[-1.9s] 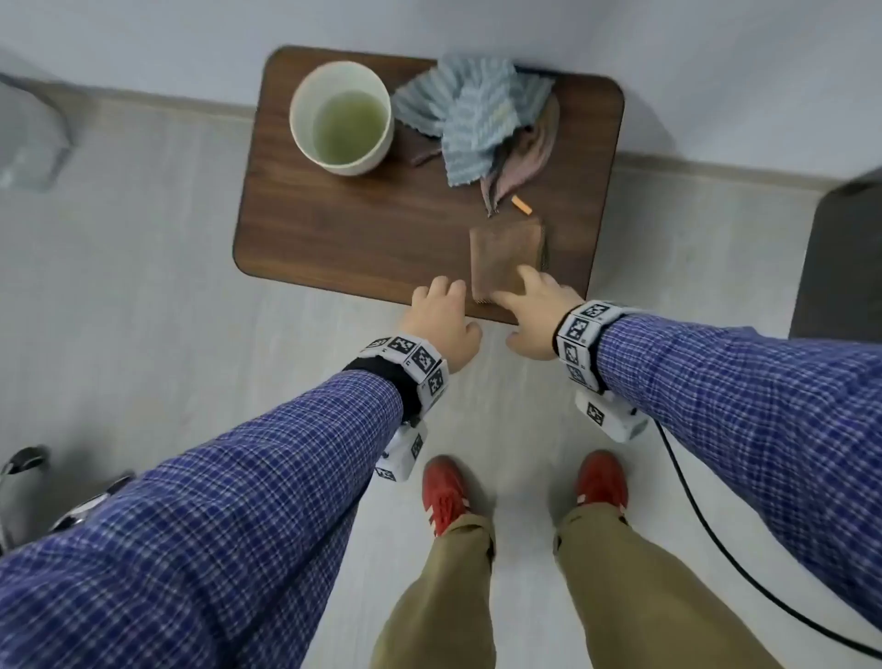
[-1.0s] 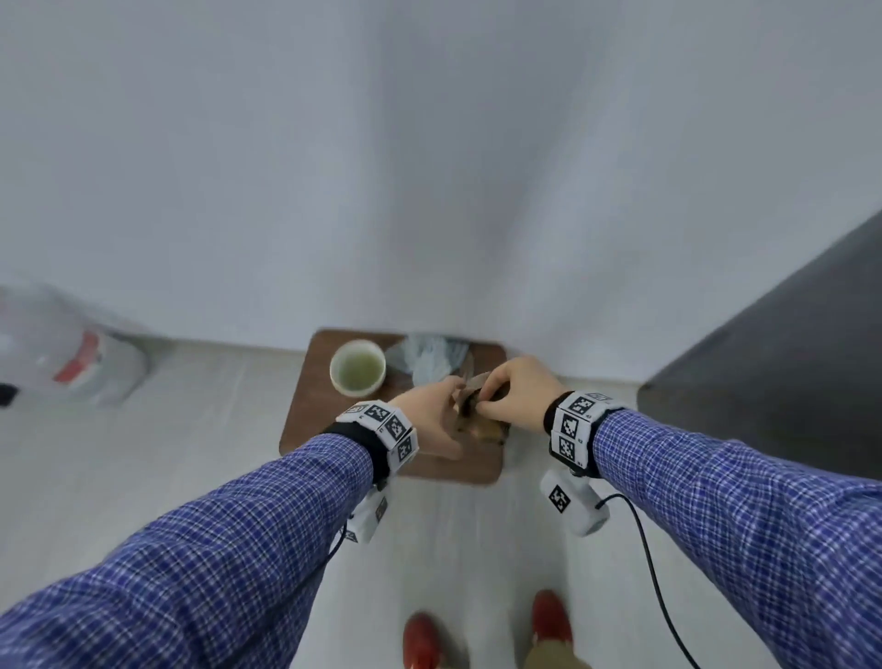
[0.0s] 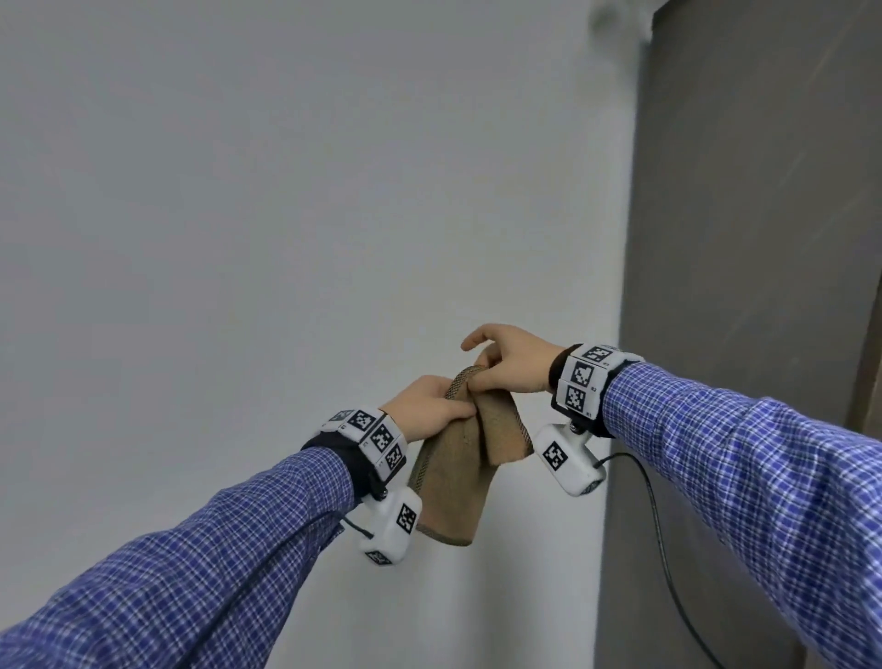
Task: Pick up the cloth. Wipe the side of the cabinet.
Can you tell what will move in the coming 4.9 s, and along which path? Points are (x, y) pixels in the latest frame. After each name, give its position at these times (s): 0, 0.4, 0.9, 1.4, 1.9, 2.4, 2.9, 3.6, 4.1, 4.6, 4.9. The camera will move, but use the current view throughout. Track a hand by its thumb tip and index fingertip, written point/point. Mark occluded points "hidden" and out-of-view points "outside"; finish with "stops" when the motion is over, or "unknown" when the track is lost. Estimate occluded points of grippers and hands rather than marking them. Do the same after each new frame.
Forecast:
brown cloth: (464, 458) (510, 413) (546, 391) (601, 365) (720, 294) (800, 241) (805, 281) (833, 179) (823, 203) (837, 144) (821, 74)
left hand: (474, 410)/(463, 420) (505, 366)/(507, 380) (539, 346)/(530, 350) (588, 334)/(591, 325) (682, 263)/(666, 257) (807, 281)/(804, 241) (813, 342)/(839, 262) (843, 249)/(841, 161) (827, 287)/(854, 200) (806, 232)/(834, 168) (695, 221)/(687, 187)
right hand: (469, 386)/(464, 354) (543, 333)/(536, 337) (571, 347)/(564, 330) (620, 345)/(624, 331) (731, 252)/(748, 261) (810, 210)/(821, 194) (801, 215)/(800, 212) outside (838, 161)/(824, 126) (743, 210)/(759, 150) (753, 132)/(781, 76)

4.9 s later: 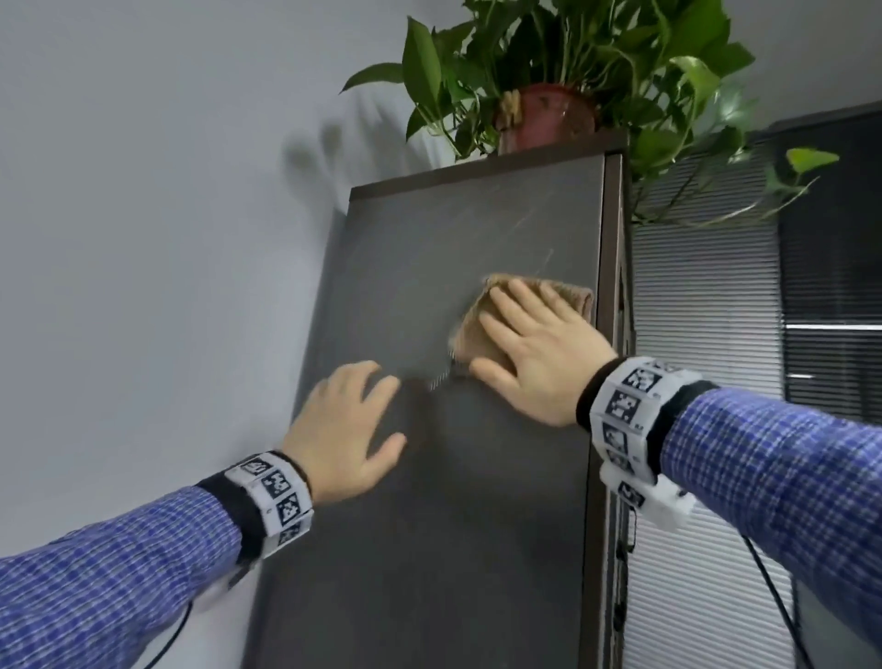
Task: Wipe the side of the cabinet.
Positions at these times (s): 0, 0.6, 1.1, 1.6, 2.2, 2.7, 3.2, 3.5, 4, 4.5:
brown cloth: (513, 320) (509, 208) (471, 241) (376, 381) (361, 313) (337, 322) (335, 301) (429, 219) (357, 393) (349, 348)
left hand: (396, 441)/(385, 390) (339, 383)/(318, 368) (338, 359)/(323, 362) (330, 379)/(329, 351) (317, 383)/(324, 367) (315, 391)/(324, 372) (313, 390)/(325, 351) (313, 387)/(325, 373) (307, 416)/(303, 383) (301, 448)/(295, 426)
right hand: (476, 358)/(486, 307) (464, 241)/(493, 206) (431, 282)/(454, 233) (358, 422)/(369, 383) (357, 340)/(356, 296) (344, 344)/(329, 303) (337, 318)/(329, 287) (420, 237)/(433, 189) (356, 429)/(340, 380) (349, 374)/(343, 328)

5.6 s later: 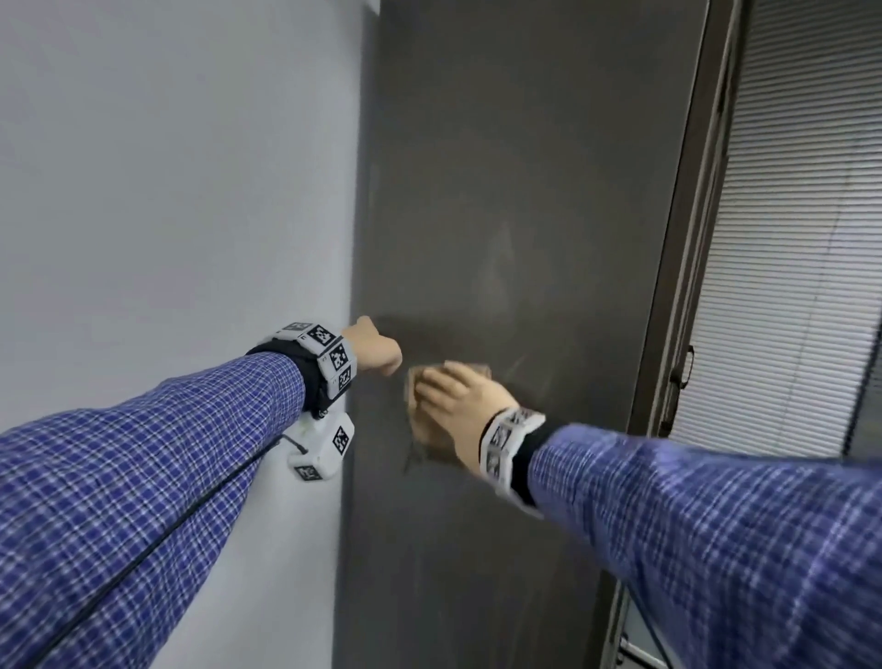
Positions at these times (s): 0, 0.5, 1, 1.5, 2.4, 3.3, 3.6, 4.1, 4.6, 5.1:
brown cloth: (441, 411) (502, 309) (535, 331) (505, 523) (503, 383) (413, 348) (391, 547) (381, 332) (382, 602) (385, 491)
left hand: (389, 372)/(365, 341) (405, 385)/(382, 335) (466, 362)/(417, 333) (468, 363)/(416, 327) (433, 353)/(399, 339) (356, 411)/(362, 408) (356, 409)/(365, 422) (347, 364)/(362, 401) (352, 441)/(358, 476) (364, 446)/(370, 472)
right hand: (447, 433)/(421, 394) (510, 344)/(481, 288) (549, 361)/(522, 305) (536, 550)/(490, 500) (517, 418)/(499, 365) (422, 377)/(409, 330) (398, 584)/(375, 543) (386, 358)/(380, 312) (389, 633)/(367, 584) (387, 525)/(373, 477)

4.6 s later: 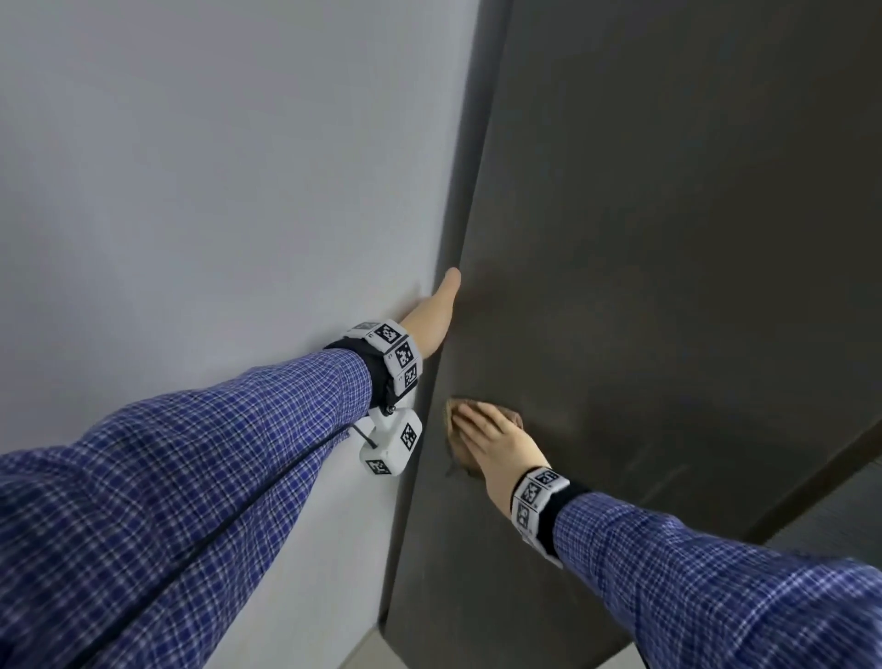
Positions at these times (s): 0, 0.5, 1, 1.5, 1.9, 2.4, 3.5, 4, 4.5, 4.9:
brown cloth: (475, 436) (501, 326) (547, 472) (624, 496) (632, 457) (597, 562) (504, 539) (588, 618) (548, 537) (604, 634)
left hand: (461, 260)/(443, 307) (475, 269)/(458, 304) (499, 348)/(441, 313) (559, 363)/(592, 272) (563, 375)/(591, 276) (558, 369)/(579, 287) (448, 382)/(433, 386) (471, 389)/(435, 377) (483, 402)/(427, 376) (471, 416)/(428, 390)
right hand: (485, 464)/(457, 417) (503, 365)/(483, 309) (570, 505)/(529, 452) (657, 545)/(604, 480) (662, 499)/(613, 434) (614, 596)/(573, 542) (507, 552)/(484, 521) (611, 652)/(571, 604) (573, 571)/(535, 518) outside/(589, 618)

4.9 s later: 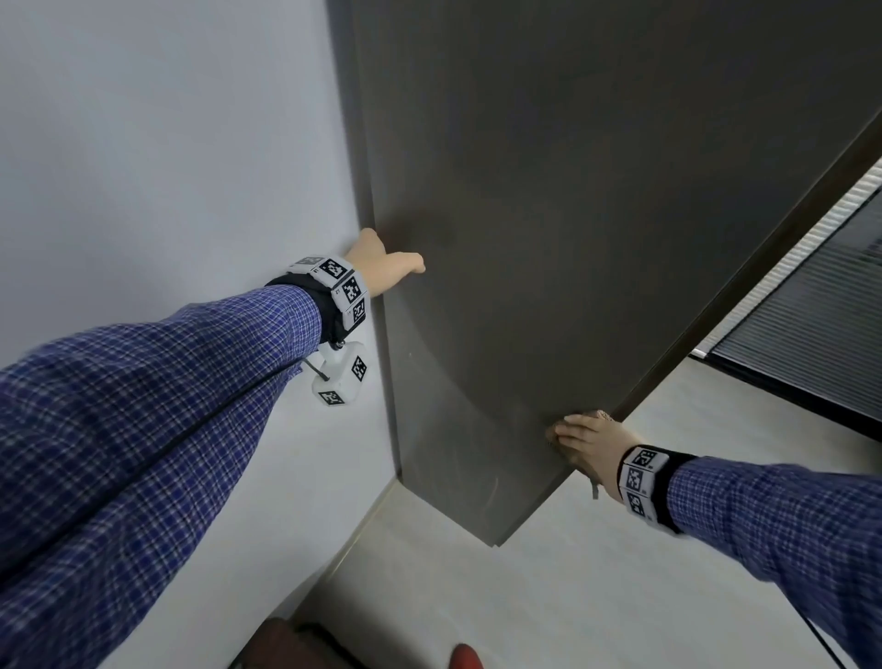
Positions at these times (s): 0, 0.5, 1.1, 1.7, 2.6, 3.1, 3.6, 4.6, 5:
brown cloth: (575, 444) (538, 387) (516, 343) (422, 300) (432, 397) (453, 384) (478, 410) (490, 487) (449, 424)
left hand: (419, 262)/(372, 244) (423, 278)/(377, 255) (406, 276)/(363, 257) (374, 279)/(375, 291) (385, 361)/(388, 350) (392, 365)/(393, 359) (444, 392)/(427, 359) (441, 395)/(425, 364) (417, 392)/(395, 367)
right hand: (593, 483)/(561, 435) (568, 413)/(522, 374) (542, 374)/(504, 326) (431, 334)/(408, 283) (437, 418)/(422, 389) (459, 408)/(447, 373) (484, 431)/(472, 398) (508, 505)/(484, 479) (456, 444)/(442, 414)

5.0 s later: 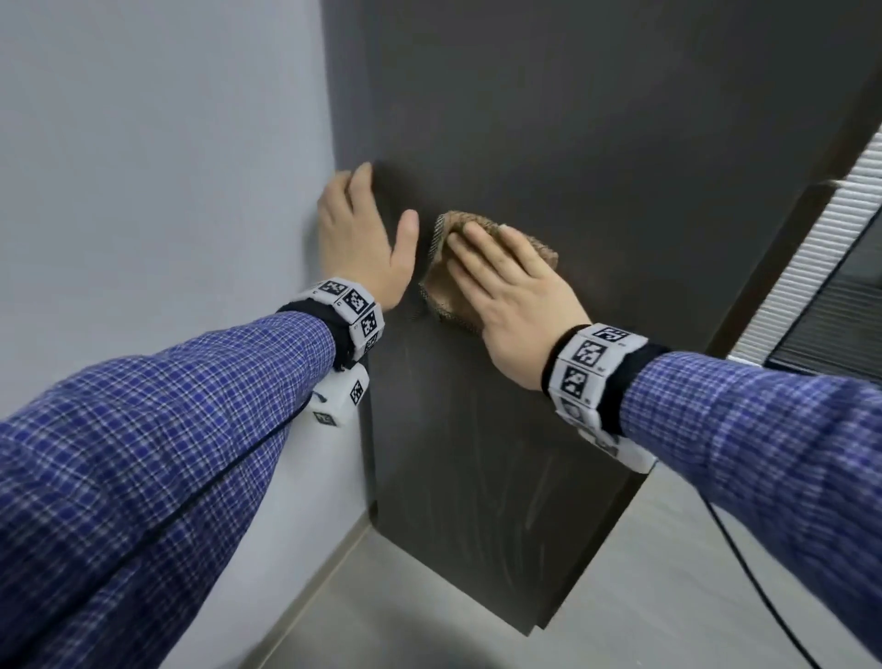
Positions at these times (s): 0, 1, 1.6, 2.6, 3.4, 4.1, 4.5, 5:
brown cloth: (469, 269) (446, 482) (510, 526) (527, 496) (476, 504) (420, 521) (384, 477) (432, 536)
left hand: (406, 217)/(365, 181) (361, 289)/(368, 300) (400, 318)/(369, 322) (415, 327)/(364, 328) (381, 367)/(380, 375) (375, 394)/(372, 401) (374, 399)/(369, 416) (383, 385)/(371, 399)
right hand: (482, 313)/(454, 252) (456, 507)/(429, 467) (532, 554)/(488, 520) (560, 515)/(509, 481) (495, 531)/(460, 495) (427, 544)/(402, 512) (383, 500)/(366, 465) (437, 550)/(414, 529)

